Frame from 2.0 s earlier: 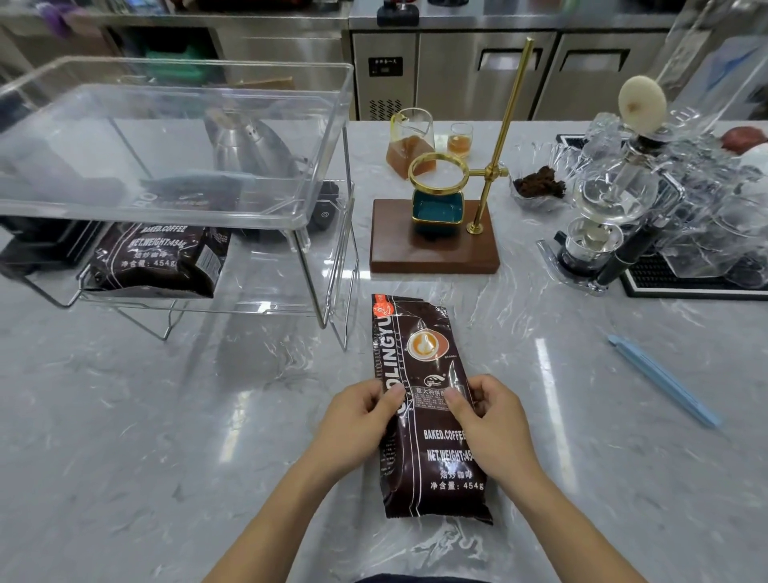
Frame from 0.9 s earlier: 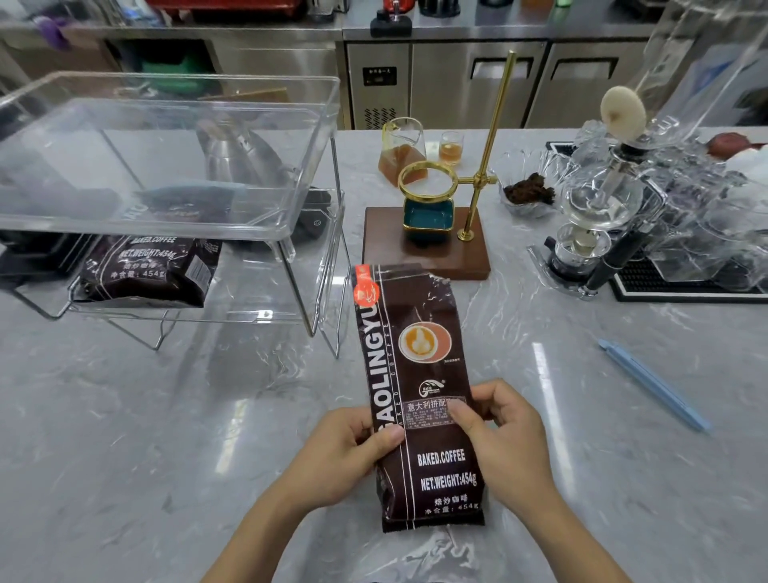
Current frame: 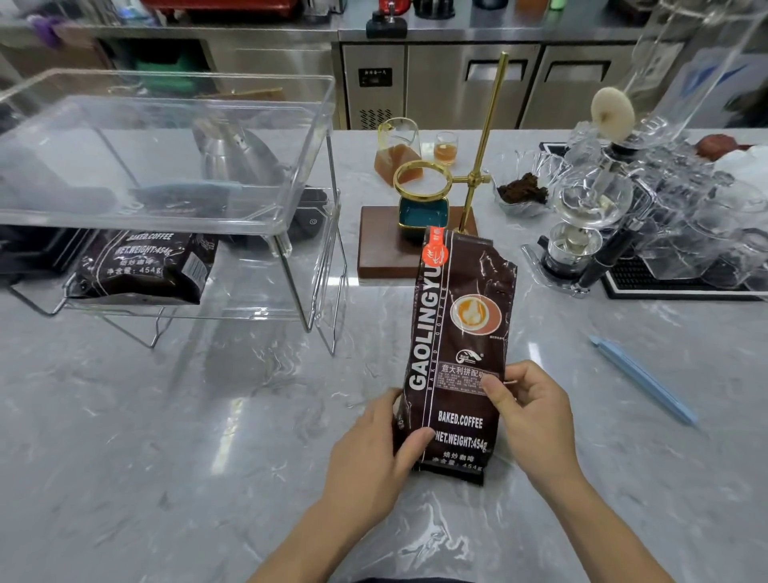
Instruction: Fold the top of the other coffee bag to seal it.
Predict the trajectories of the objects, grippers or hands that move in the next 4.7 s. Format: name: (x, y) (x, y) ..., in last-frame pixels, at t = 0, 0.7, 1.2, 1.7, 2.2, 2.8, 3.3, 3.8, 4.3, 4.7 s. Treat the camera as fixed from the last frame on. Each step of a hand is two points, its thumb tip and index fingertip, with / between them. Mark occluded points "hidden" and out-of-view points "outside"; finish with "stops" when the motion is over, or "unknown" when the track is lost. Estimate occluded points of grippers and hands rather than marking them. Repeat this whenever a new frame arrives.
dark brown coffee bag: (460, 367) (488, 365) (518, 344) (533, 341) (511, 349) (448, 390) (431, 398) (440, 413) (443, 398) (439, 381)
left hand: (429, 427)/(408, 390) (455, 439)/(430, 399) (451, 431)/(439, 391) (442, 425)/(436, 400) (430, 435)/(410, 412) (451, 433)/(429, 385) (434, 429)/(426, 375) (447, 404)/(430, 390) (411, 359)/(427, 334) (408, 325)/(425, 312)
right hand: (483, 378)/(488, 384) (494, 379)/(501, 361) (542, 361)/(536, 340) (544, 368)/(542, 344) (514, 387)/(534, 354) (444, 408)/(457, 376) (464, 417)/(479, 358) (465, 417)/(484, 405) (474, 365)/(480, 372) (471, 324)/(462, 319)

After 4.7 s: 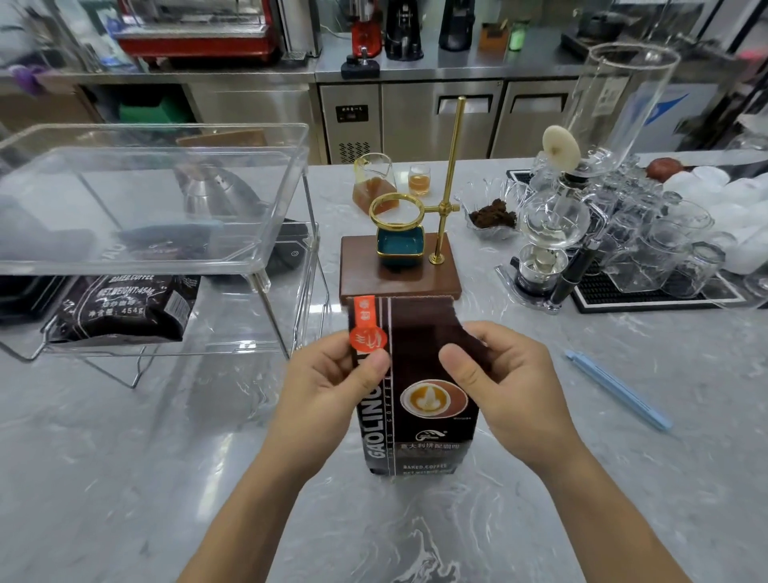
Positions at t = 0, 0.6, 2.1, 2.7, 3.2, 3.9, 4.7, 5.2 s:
dark brown coffee bag: (415, 403) (412, 398) (416, 434) (417, 434) (417, 432) (417, 439) (419, 432) (416, 430)
left hand: (384, 350)/(399, 337) (372, 357)/(391, 336) (411, 397)/(421, 382) (409, 393)/(401, 390) (406, 385)/(403, 384) (410, 398)/(411, 395) (390, 374)/(406, 376) (405, 379)/(407, 380)
right hand: (442, 346)/(433, 342) (448, 348)/(429, 333) (458, 412)/(441, 352) (445, 392)/(438, 378) (433, 386)/(436, 377) (420, 395)/(420, 393) (428, 380)/(432, 386) (419, 381)/(421, 378)

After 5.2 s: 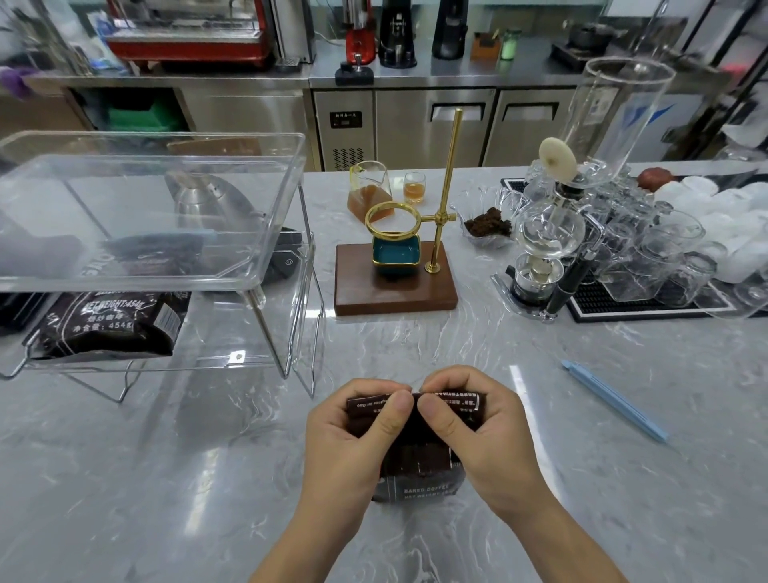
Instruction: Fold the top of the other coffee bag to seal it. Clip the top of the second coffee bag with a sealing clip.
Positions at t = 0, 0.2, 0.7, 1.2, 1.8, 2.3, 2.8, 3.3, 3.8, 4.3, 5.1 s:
dark brown coffee bag: (418, 451) (416, 450) (417, 444) (421, 447) (422, 469) (430, 469) (484, 428) (487, 404) (478, 405) stops
light blue sealing clip: (614, 400) (614, 400) (614, 400) (614, 400) (614, 400) (614, 400) (614, 400) (618, 394) (606, 394) (602, 383) (599, 367)
left hand: (405, 398)/(407, 398) (409, 398)/(411, 399) (376, 382)/(392, 389) (409, 404)/(406, 394) (421, 434)/(419, 419) (436, 431)/(437, 417) (492, 392)/(492, 380) (486, 381)/(477, 370) (472, 379)/(460, 371) (472, 377)/(457, 368) (477, 380)/(466, 373)
right hand: (419, 399)/(422, 396) (419, 406)/(422, 401) (444, 390)/(447, 399) (458, 381)/(441, 388) (459, 415)/(443, 407) (470, 410)/(455, 392) (528, 381)/(511, 366) (624, 406)/(624, 387) (613, 411)/(618, 406) (596, 395)/(604, 386) (612, 390)/(591, 365)

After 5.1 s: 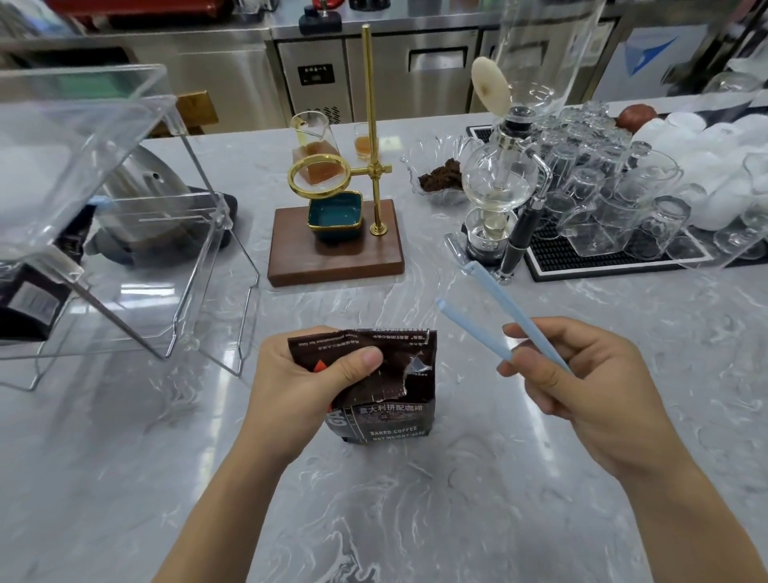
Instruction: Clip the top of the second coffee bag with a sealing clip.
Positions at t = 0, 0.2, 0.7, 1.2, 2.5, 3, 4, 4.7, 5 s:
dark brown coffee bag: (378, 388) (379, 387) (381, 399) (382, 406) (382, 411) (379, 414) (376, 417) (382, 399) (382, 400)
light blue sealing clip: (510, 332) (519, 340) (437, 356) (393, 366) (383, 375) (369, 378) (351, 376) (381, 354) (379, 353)
left hand: (374, 354)/(369, 346) (374, 357)/(369, 350) (381, 373)/(377, 363) (381, 381)/(384, 367) (384, 382)/(381, 365) (390, 385)/(380, 360) (382, 384)/(373, 369) (333, 345)/(339, 333) (325, 354)/(338, 337)
right hand: (522, 359)/(506, 330) (540, 371)/(506, 345) (448, 363)/(433, 360) (412, 369)/(380, 352) (388, 409)/(349, 354) (372, 401)/(338, 361) (353, 389)/(355, 384) (390, 364)/(439, 380) (391, 364)/(431, 380)

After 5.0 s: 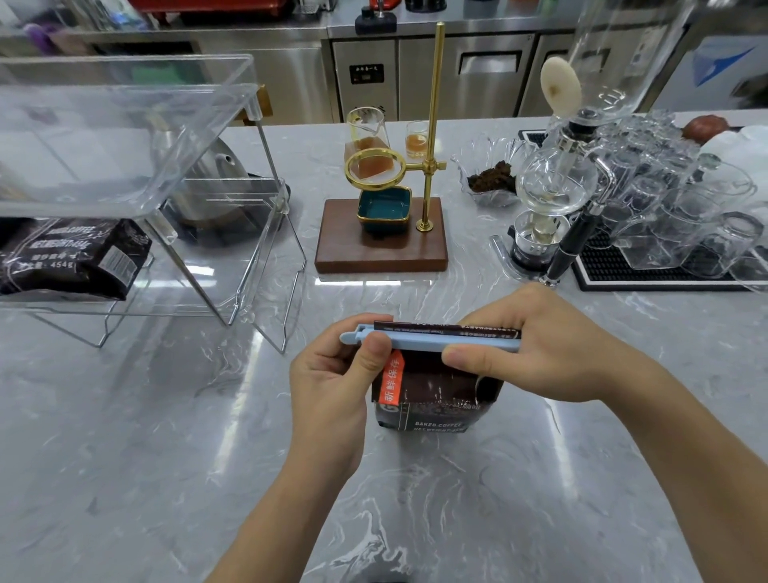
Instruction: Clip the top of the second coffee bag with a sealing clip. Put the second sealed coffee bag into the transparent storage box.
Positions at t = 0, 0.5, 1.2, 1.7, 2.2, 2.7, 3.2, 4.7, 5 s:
dark brown coffee bag: (433, 383) (431, 382) (435, 383) (434, 380) (433, 379) (429, 374) (429, 337) (242, 482) (166, 486)
light blue sealing clip: (432, 339) (431, 336) (434, 337) (436, 330) (428, 332) (421, 329) (425, 259) (221, 363) (141, 366)
left hand: (384, 333)/(394, 319) (380, 332)/(392, 314) (379, 326)/(391, 322) (389, 325)/(393, 314) (407, 337)/(400, 323) (417, 386)/(416, 351) (421, 325)/(417, 339) (209, 477)/(226, 459) (120, 483)/(147, 460)
right hand: (446, 350)/(480, 371) (439, 348)/(477, 367) (443, 346)/(464, 366) (464, 336)/(459, 319) (452, 331)/(456, 317) (462, 361)/(441, 346) (435, 329)/(438, 328) (253, 472)/(268, 442) (183, 474)/(205, 440)

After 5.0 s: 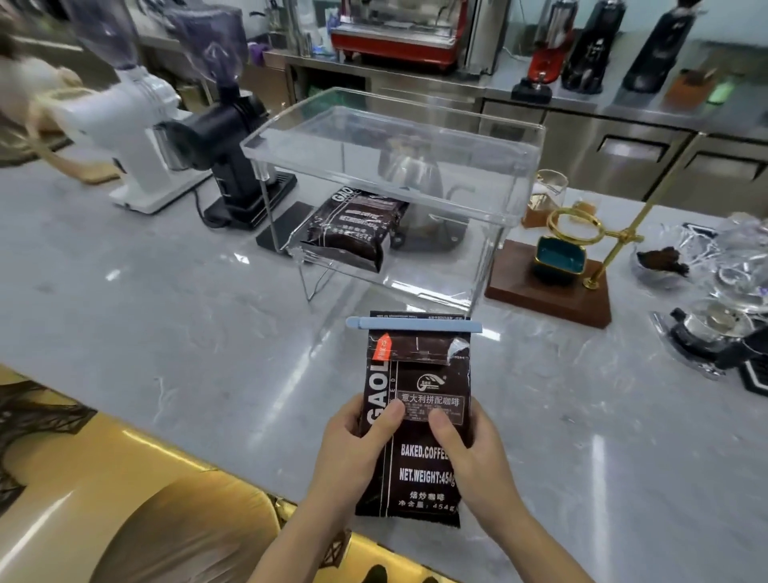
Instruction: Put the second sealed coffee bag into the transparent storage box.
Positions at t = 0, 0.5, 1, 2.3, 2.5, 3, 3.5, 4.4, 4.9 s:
dark brown coffee bag: (415, 418) (393, 378) (402, 332) (420, 267) (420, 266) (423, 256) (430, 246) (438, 231) (437, 230)
light blue sealing clip: (415, 325) (396, 286) (409, 244) (433, 209) (434, 209) (442, 207) (450, 203) (453, 191) (452, 191)
left hand: (405, 401)/(403, 394) (377, 359)/(383, 360) (376, 329)/(375, 323) (404, 318)/(377, 251) (388, 310)/(374, 256) (389, 330)/(403, 299) (402, 333)/(412, 285) (421, 330)/(426, 275) (412, 273)/(417, 274)
right hand: (429, 414)/(430, 396) (405, 376)/(412, 359) (406, 368)/(415, 356) (419, 323)/(436, 308) (430, 342)/(448, 319) (409, 334)/(414, 309) (411, 335)/(426, 299) (425, 307)/(432, 252) (443, 307)/(431, 273)

